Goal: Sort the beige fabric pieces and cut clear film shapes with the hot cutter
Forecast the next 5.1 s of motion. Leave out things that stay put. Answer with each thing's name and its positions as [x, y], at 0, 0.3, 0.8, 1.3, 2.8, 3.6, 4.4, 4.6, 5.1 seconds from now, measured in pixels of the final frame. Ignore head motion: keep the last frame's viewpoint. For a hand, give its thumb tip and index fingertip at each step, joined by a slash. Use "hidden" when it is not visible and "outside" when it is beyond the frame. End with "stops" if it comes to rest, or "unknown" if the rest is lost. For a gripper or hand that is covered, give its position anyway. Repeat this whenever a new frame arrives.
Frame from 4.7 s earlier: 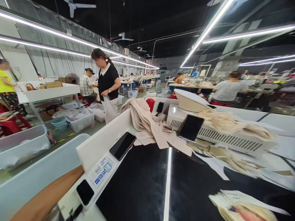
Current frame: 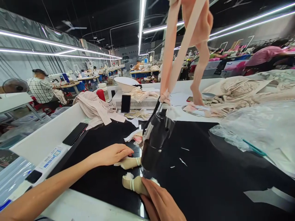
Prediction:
rolled beige fabric bundle with band: [131, 163] [136, 162] [129, 156] [124, 157] [78, 120] stops
rolled beige fabric bundle with band: [136, 184] [129, 181] [119, 169] [118, 168] [81, 121] stops
cream and pink fabric bundle with white paper label: [136, 137] [136, 137] [136, 137] [136, 137] [109, 143] [101, 148] [101, 156] [102, 160] [102, 161]
pale rubber band: hidden hidden hidden hidden [111, 147] hidden [107, 152] [108, 156] [107, 157]
left hand: [132, 150]/[134, 158] [130, 165]/[135, 156] [126, 156]/[132, 158] [118, 169]/[127, 157] [91, 129]/[94, 122] [107, 145]/[116, 142] [112, 153]/[116, 156] [112, 159]/[113, 164] [110, 161]/[114, 163]
right hand: [148, 194]/[142, 179] [140, 191]/[136, 177] [131, 180]/[128, 169] [132, 160]/[129, 151] [121, 146]/[117, 134] [108, 154]/[111, 143] [112, 155]/[109, 151] [112, 155]/[109, 151] [111, 155]/[110, 155]

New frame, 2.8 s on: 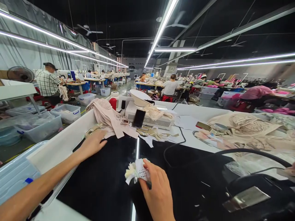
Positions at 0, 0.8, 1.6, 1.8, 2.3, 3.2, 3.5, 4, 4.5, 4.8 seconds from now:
cream and pink fabric bundle with white paper label: [137, 171] [126, 174] [126, 184] [126, 189] [125, 190] [120, 195] [118, 195] [116, 187] [120, 200] [117, 194]
pale rubber band: [136, 174] hidden [129, 178] [129, 182] [128, 184] [131, 182] [129, 187] [129, 182] [135, 186] [140, 177]
left hand: [105, 142]/[108, 134] [131, 170]/[135, 165] [136, 182]/[137, 183] [133, 187]/[134, 194] [130, 189]/[134, 192] [126, 194]/[133, 187] [124, 200]/[134, 189] [123, 177]/[122, 184] [126, 204]/[136, 187] [124, 194]/[137, 183]
right hand: [146, 175]/[144, 160] [133, 183]/[135, 169] [138, 185]/[133, 178] [138, 185]/[132, 177] [136, 184]/[131, 181] [135, 176]/[134, 181] [137, 178]/[136, 185] [135, 182]/[132, 190] [142, 173]/[141, 185] [141, 173]/[141, 182]

